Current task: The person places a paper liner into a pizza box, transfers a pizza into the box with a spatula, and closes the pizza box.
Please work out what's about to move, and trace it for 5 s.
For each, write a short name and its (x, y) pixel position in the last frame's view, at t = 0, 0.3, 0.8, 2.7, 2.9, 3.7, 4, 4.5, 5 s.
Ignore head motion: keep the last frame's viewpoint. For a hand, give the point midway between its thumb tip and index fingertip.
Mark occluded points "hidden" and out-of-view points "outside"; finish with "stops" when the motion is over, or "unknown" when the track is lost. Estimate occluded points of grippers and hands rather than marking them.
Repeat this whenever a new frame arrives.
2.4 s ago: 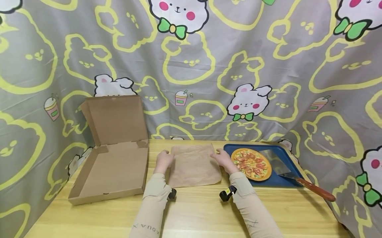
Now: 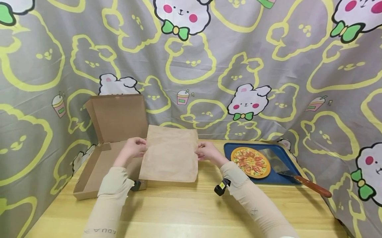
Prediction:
brown paper liner: (171, 154) (160, 155) (141, 154) (115, 164) (115, 165) (117, 166) stops
left hand: (146, 147) (137, 147) (116, 148) unknown
right hand: (196, 151) (186, 153) (168, 152) (130, 161) (130, 161) (129, 167) (125, 177) (128, 185) (129, 184)

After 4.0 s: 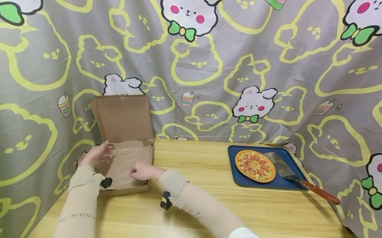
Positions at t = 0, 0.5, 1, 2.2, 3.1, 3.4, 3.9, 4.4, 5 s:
left hand: (107, 146) (106, 152) (103, 152) (111, 168) (103, 157) (100, 153) (108, 149) (123, 145) (147, 141)
right hand: (129, 178) (132, 187) (132, 185) (131, 150) (138, 136) (143, 134) (156, 137) (172, 141) (198, 145)

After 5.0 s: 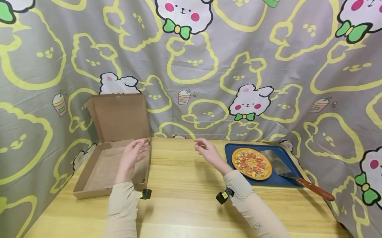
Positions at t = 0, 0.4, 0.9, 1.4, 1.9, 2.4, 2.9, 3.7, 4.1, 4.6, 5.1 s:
metal spatula with wooden handle: (291, 175) (291, 175) (291, 175) (291, 175) (291, 175) (291, 175) (292, 175) (293, 175) (291, 169) (276, 162) (260, 160)
left hand: (143, 140) (162, 139) (183, 141) (198, 143) (210, 146) (215, 150) (218, 154) (218, 154) (219, 155) (224, 158) (244, 165)
right hand: (194, 144) (210, 146) (235, 150) (260, 153) (289, 161) (312, 174) (308, 185) (310, 187) (308, 181) (291, 175) (274, 170)

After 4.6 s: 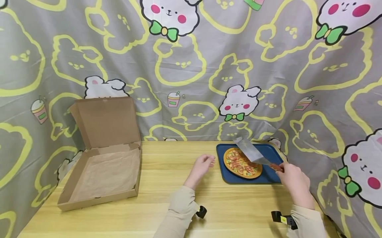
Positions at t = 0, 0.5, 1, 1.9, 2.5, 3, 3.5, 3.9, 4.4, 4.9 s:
metal spatula with wooden handle: (265, 161) (250, 159) (239, 157) (234, 155) (235, 155) (246, 150) (263, 145) (279, 145) (290, 151) (295, 154)
left hand: (215, 159) (235, 165) (237, 162) (234, 160) (235, 160) (233, 163) (222, 162) (223, 171) stops
right hand: (280, 172) (264, 169) (254, 166) (250, 163) (255, 161) (264, 156) (285, 152) (302, 152) (317, 156) (322, 155)

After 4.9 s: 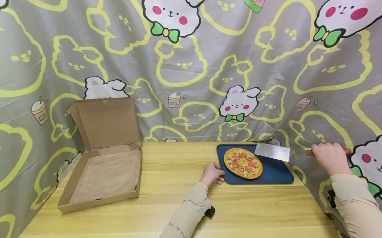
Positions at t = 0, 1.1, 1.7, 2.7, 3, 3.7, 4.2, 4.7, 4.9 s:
metal spatula with wooden handle: (295, 154) (297, 159) (293, 159) (281, 156) (270, 158) (261, 159) (264, 157) (267, 155) (267, 154)
round pizza: (243, 163) (243, 163) (239, 162) (238, 162) (238, 161) (238, 162) (240, 158) (243, 155) (243, 155)
left hand: (224, 173) (224, 173) (224, 173) (224, 172) (224, 172) (224, 172) (224, 172) (223, 171) (219, 166)
right hand: (321, 154) (318, 152) (313, 153) (298, 151) (285, 155) (275, 159) (280, 157) (281, 154) (281, 154)

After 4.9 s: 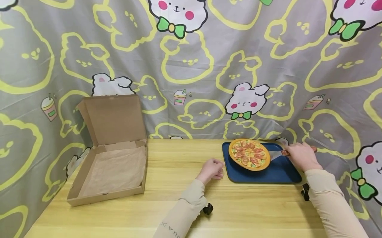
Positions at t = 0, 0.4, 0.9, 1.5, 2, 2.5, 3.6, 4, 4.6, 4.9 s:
metal spatula with wooden handle: (275, 154) (276, 154) (273, 151) (258, 146) (243, 145) (227, 144) (189, 141) (171, 144) (155, 150) (146, 153)
round pizza: (249, 154) (250, 154) (247, 152) (233, 147) (218, 146) (203, 146) (163, 142) (144, 148) (128, 157) (120, 161)
left hand: (224, 165) (209, 156) (184, 151) (153, 152) (130, 153) (100, 153) (66, 178) unknown
right hand: (289, 154) (290, 154) (289, 152) (273, 147) (258, 144) (242, 143) (204, 139) (185, 142) unknown

